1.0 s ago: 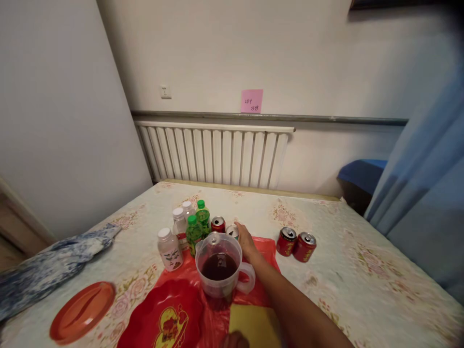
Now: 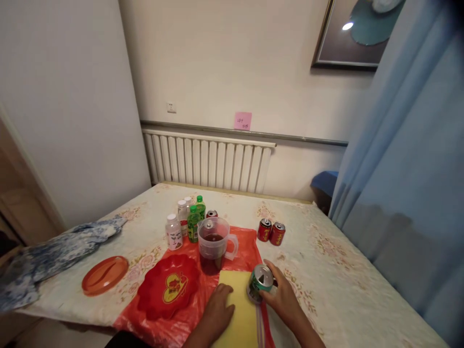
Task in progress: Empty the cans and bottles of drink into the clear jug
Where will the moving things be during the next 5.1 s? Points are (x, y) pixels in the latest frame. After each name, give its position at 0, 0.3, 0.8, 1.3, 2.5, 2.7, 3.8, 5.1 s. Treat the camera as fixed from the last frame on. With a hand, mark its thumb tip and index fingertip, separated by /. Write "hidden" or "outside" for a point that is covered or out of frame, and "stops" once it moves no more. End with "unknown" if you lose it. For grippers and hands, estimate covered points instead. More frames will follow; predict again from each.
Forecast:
green drink can: (260, 283) (245, 309) (228, 315) (189, 276) (170, 255) stops
clear plastic jug: (213, 246) (213, 246) (213, 246) (213, 246) (206, 246) (205, 245) (199, 255) (198, 254)
left hand: (227, 307)/(233, 293) (231, 342)/(238, 293) outside/(237, 296) (183, 293)/(194, 259) (168, 266)/(174, 243) (168, 268)/(173, 244) (169, 269)/(174, 246) (170, 271)/(175, 248)
right hand: (265, 291)/(262, 261) (255, 322)/(246, 278) (240, 338)/(228, 287) (233, 269)/(237, 262) (217, 237)/(223, 249) (215, 231)/(220, 239) (201, 236)/(214, 241) (199, 236)/(210, 240)

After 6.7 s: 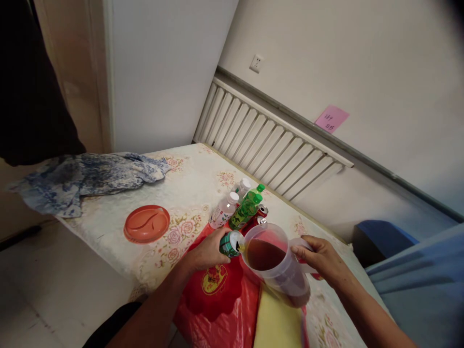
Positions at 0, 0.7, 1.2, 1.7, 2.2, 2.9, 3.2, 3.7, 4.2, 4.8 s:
green drink can: (231, 245) (231, 245) (231, 246) (231, 246) (231, 246) (231, 243) (232, 242) (233, 243) (234, 251) (253, 295)
clear plastic jug: (276, 264) (275, 263) (275, 264) (274, 264) (273, 266) (278, 255) (276, 250) (276, 253) stops
left hand: (226, 260)/(235, 236) (227, 261)/(236, 236) (226, 261)/(237, 237) (226, 261)/(236, 238) (226, 261)/(236, 237) (226, 257)/(235, 234) (227, 257)/(235, 234) (228, 258)/(236, 234) (230, 267)/(239, 239) (252, 322)/(256, 277)
right hand: (290, 245)/(303, 257) (289, 246)/(302, 257) (288, 246)/(302, 258) (288, 247)/(302, 257) (288, 248)/(302, 260) (316, 243)/(319, 262) (314, 246)/(315, 258) (311, 255)/(311, 270) (318, 263)/(308, 261) (295, 340)/(292, 325)

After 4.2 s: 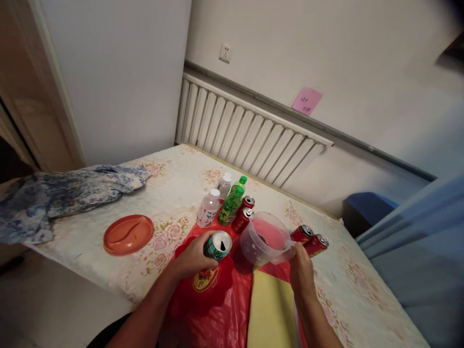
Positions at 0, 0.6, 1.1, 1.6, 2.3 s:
green drink can: (218, 247) (239, 287) (293, 336) outside (340, 344)
left hand: (214, 263)/(222, 235) (237, 312)/(241, 268) outside/(288, 307) outside/(314, 326) (303, 342)/(297, 308)
right hand: (298, 244)/(291, 244) (280, 320)/(279, 306) outside/(301, 330) outside/(315, 322) outside/(333, 318)

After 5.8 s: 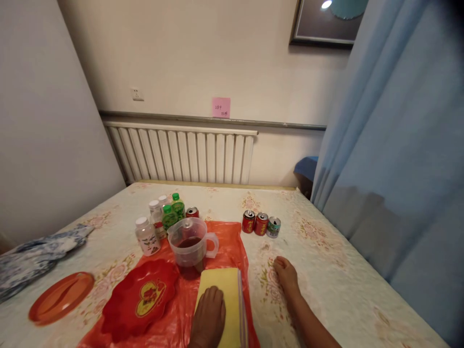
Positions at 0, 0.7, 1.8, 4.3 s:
right hand: (276, 262)/(274, 258) (257, 305)/(255, 292) (249, 293)/(248, 297) (246, 267)/(248, 266)

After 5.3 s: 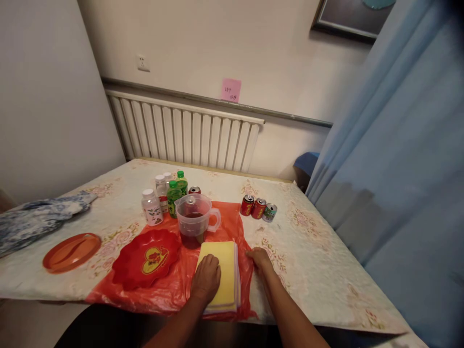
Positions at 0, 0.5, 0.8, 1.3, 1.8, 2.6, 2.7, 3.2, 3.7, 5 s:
right hand: (245, 247)/(246, 247) (249, 249)/(250, 250) (247, 266)/(250, 270) (252, 278)/(255, 281) (252, 295)/(254, 295) (266, 291)/(265, 293) (261, 293)/(259, 296) (254, 284)/(252, 289) (243, 242)/(245, 247) (246, 266)/(246, 272)

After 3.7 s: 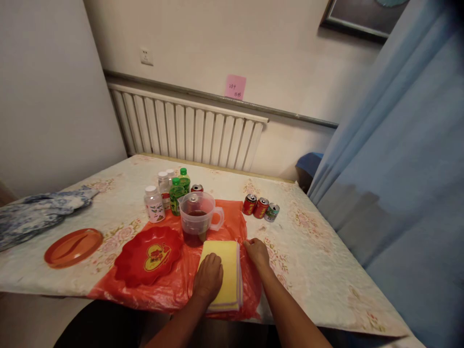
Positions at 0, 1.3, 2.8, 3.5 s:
right hand: (246, 241)/(248, 246) (249, 265)/(249, 271) (252, 288)/(252, 290) (247, 304)/(244, 304)

